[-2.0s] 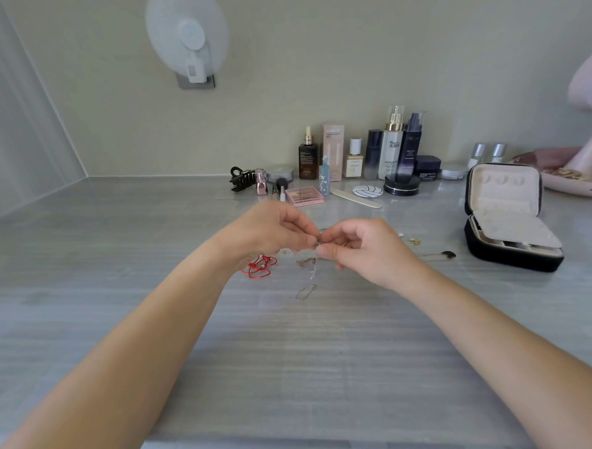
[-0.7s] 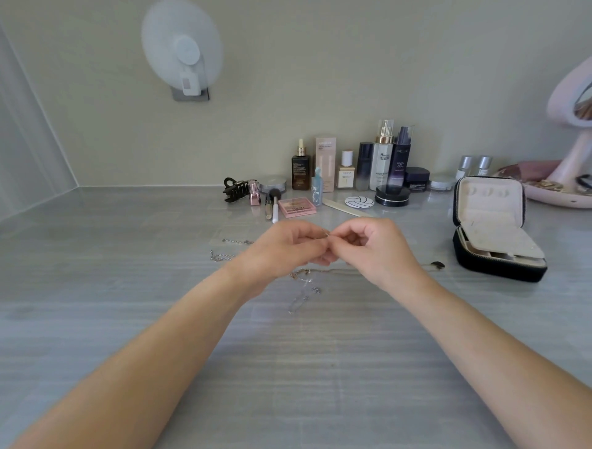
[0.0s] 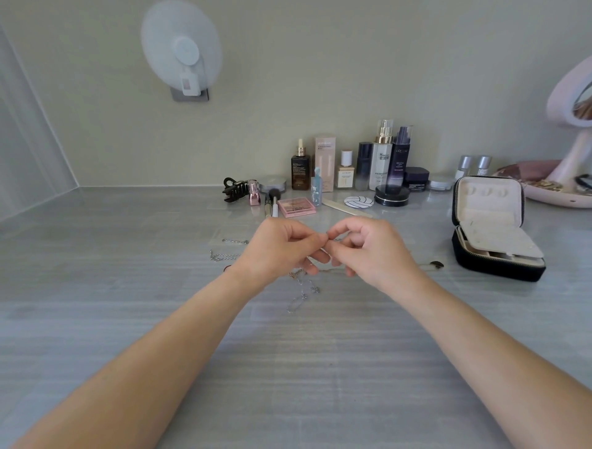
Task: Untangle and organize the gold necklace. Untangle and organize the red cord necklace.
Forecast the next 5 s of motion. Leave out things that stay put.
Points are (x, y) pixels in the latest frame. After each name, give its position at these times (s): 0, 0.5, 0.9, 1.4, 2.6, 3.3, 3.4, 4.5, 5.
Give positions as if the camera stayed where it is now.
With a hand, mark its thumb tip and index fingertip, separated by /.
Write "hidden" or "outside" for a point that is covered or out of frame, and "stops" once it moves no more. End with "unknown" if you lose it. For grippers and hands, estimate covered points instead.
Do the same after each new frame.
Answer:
thin silver chain necklace: (304, 285) (305, 286) (317, 276) (347, 216) (322, 293) stops
red cord necklace: (227, 268) (227, 268) (227, 268) (227, 268) (227, 268) (309, 237) (322, 253) (338, 268) (324, 232)
left hand: (327, 232)/(333, 247) (328, 234)/(337, 248) (332, 234)/(334, 252) (295, 203)/(297, 221) (251, 252)/(254, 251) (298, 213)/(299, 216) (311, 217)/(313, 220) (334, 210)/(337, 213) (288, 182)/(290, 198)
right hand: (320, 239)/(324, 240) (329, 233)/(329, 226) (341, 218)/(338, 210) (391, 209)/(393, 208) (396, 270)/(426, 274) (333, 227)/(331, 230) (326, 218)/(319, 214) (332, 211)/(328, 209) (348, 201)/(348, 199)

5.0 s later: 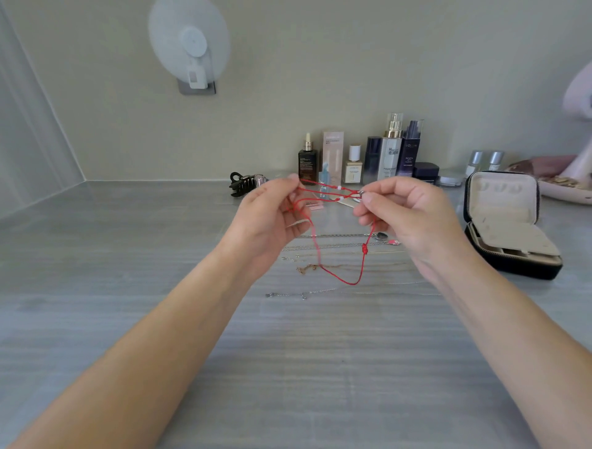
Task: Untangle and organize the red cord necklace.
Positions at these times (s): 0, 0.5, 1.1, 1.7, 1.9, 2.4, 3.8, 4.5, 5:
red cord necklace: (338, 227) (352, 262) (339, 255) (341, 243) (339, 256) (331, 265) (331, 202) (342, 301) (326, 305)
left hand: (299, 176)/(300, 192) (347, 213)/(354, 215) (336, 211)/(345, 216) (319, 196)/(329, 200) (334, 211)/(339, 217) (337, 221)/(343, 231) (286, 206)/(283, 222) (266, 300)/(239, 292) (335, 242)/(338, 253)
right hand: (360, 196)/(360, 194) (344, 215)/(337, 203) (358, 195)/(357, 199) (371, 217)/(370, 220) (361, 205)/(353, 211) (343, 216)/(343, 218) (419, 196)/(421, 195) (457, 304)/(460, 293) (341, 303)/(355, 305)

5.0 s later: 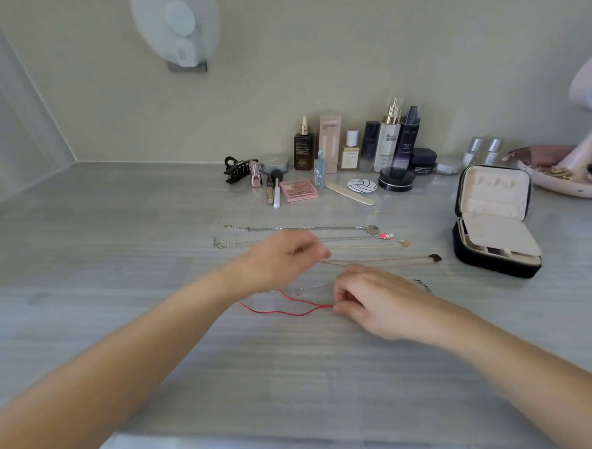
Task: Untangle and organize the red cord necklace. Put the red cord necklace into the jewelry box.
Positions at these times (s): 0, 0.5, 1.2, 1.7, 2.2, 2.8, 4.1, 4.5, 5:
red cord necklace: (314, 306) (370, 258) (474, 202) (486, 206) (511, 217) (504, 224) (487, 228) (489, 231) (494, 226)
black jewelry box: (495, 227) (495, 227) (500, 222) (508, 250) (522, 273) (522, 273) (521, 273) stops
left hand: (325, 245)/(329, 253) (357, 201)/(399, 258) (471, 190)/(481, 201) (486, 192)/(493, 204) (521, 200)/(514, 215) (483, 189)/(481, 203) (495, 205)/(489, 210) (492, 210)/(487, 207) (493, 240)/(464, 211)
right hand: (329, 302)/(342, 304) (400, 223)/(398, 214) (478, 249)/(484, 212) (498, 291)/(480, 228) (511, 214)/(512, 180) (515, 206)/(510, 208) (500, 217)/(512, 223) (500, 211)/(510, 227) (501, 239)/(518, 241)

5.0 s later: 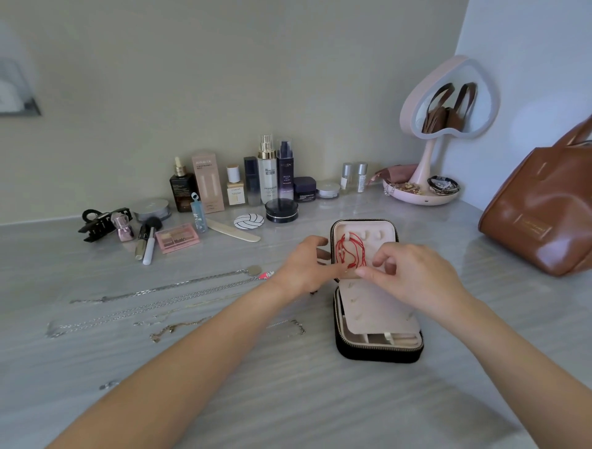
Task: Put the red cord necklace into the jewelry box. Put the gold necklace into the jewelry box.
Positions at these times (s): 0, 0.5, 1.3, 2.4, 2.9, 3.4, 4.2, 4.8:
thin silver chain necklace: (279, 323) (279, 323) (205, 318) (371, 231) (366, 245) (364, 252) (357, 259) (362, 257)
left hand: (352, 265)/(330, 239) (222, 323)/(222, 317) (222, 292)/(215, 300) (367, 223)/(374, 238) (386, 229)/(380, 244) (372, 234)/(373, 248) (372, 243)/(353, 225) (363, 241)/(350, 224)
right hand: (355, 265)/(371, 262) (255, 338)/(258, 320) (224, 300)/(216, 304) (396, 209)/(401, 216) (380, 243)/(368, 229) (378, 244)/(382, 249) (362, 223)/(359, 230) (373, 223)/(385, 232)

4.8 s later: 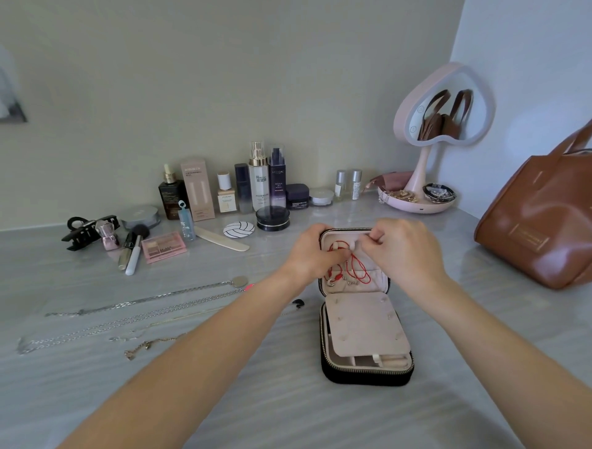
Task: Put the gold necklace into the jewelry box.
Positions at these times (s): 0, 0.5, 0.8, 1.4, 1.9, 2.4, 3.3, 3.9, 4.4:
gold necklace with dark fan pendant: (162, 340) (162, 340) (162, 340) (219, 330) (220, 289) (304, 261) (354, 257) (356, 267) (356, 273)
left hand: (352, 252)/(339, 234) (346, 270)/(325, 237) (295, 265)/(290, 251) (213, 321)/(214, 318) (225, 268)/(222, 279) (295, 212)/(329, 240) (368, 232)/(367, 245) (348, 226)/(333, 208) (351, 249)/(335, 234)
right hand: (361, 234)/(375, 243) (345, 284)/(363, 273) (325, 289)/(339, 278) (224, 297)/(238, 301) (226, 279)/(228, 283) (311, 211)/(317, 215) (362, 243)/(351, 235) (355, 237)/(354, 240) (350, 234)/(355, 238)

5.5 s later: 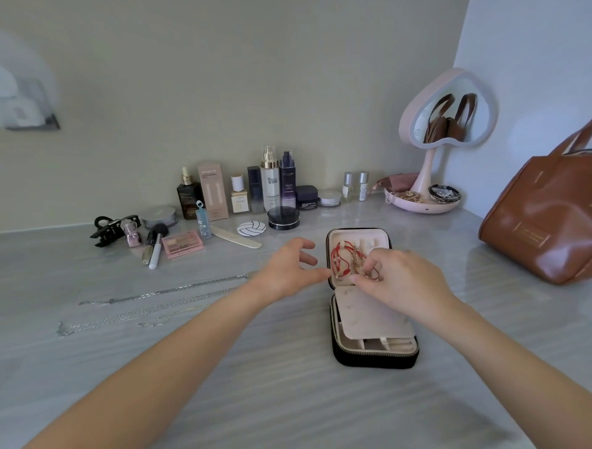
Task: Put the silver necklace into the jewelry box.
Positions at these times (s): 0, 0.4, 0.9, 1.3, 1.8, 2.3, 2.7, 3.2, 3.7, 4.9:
fine gold necklace with small gold pendant: (171, 317) (171, 317) (174, 314) (175, 311) (194, 288) (288, 265) (362, 246) (371, 251) (370, 264) (365, 253)
left hand: (332, 269)/(315, 243) (189, 289)/(189, 288) (135, 286)/(141, 287) (192, 265)/(205, 269) (219, 231)/(256, 260) (313, 248)/(320, 258) (370, 231)/(373, 243) (366, 238)/(363, 235) (364, 250)/(344, 229) (351, 236)/(343, 230)
right hand: (348, 272)/(361, 266) (264, 288)/(274, 290) (222, 299)/(225, 302) (217, 282)/(214, 290) (237, 247)/(226, 241) (322, 216)/(318, 209) (367, 227)/(358, 220) (369, 248)/(370, 250) (356, 234)/(354, 235) (363, 234)/(372, 236)

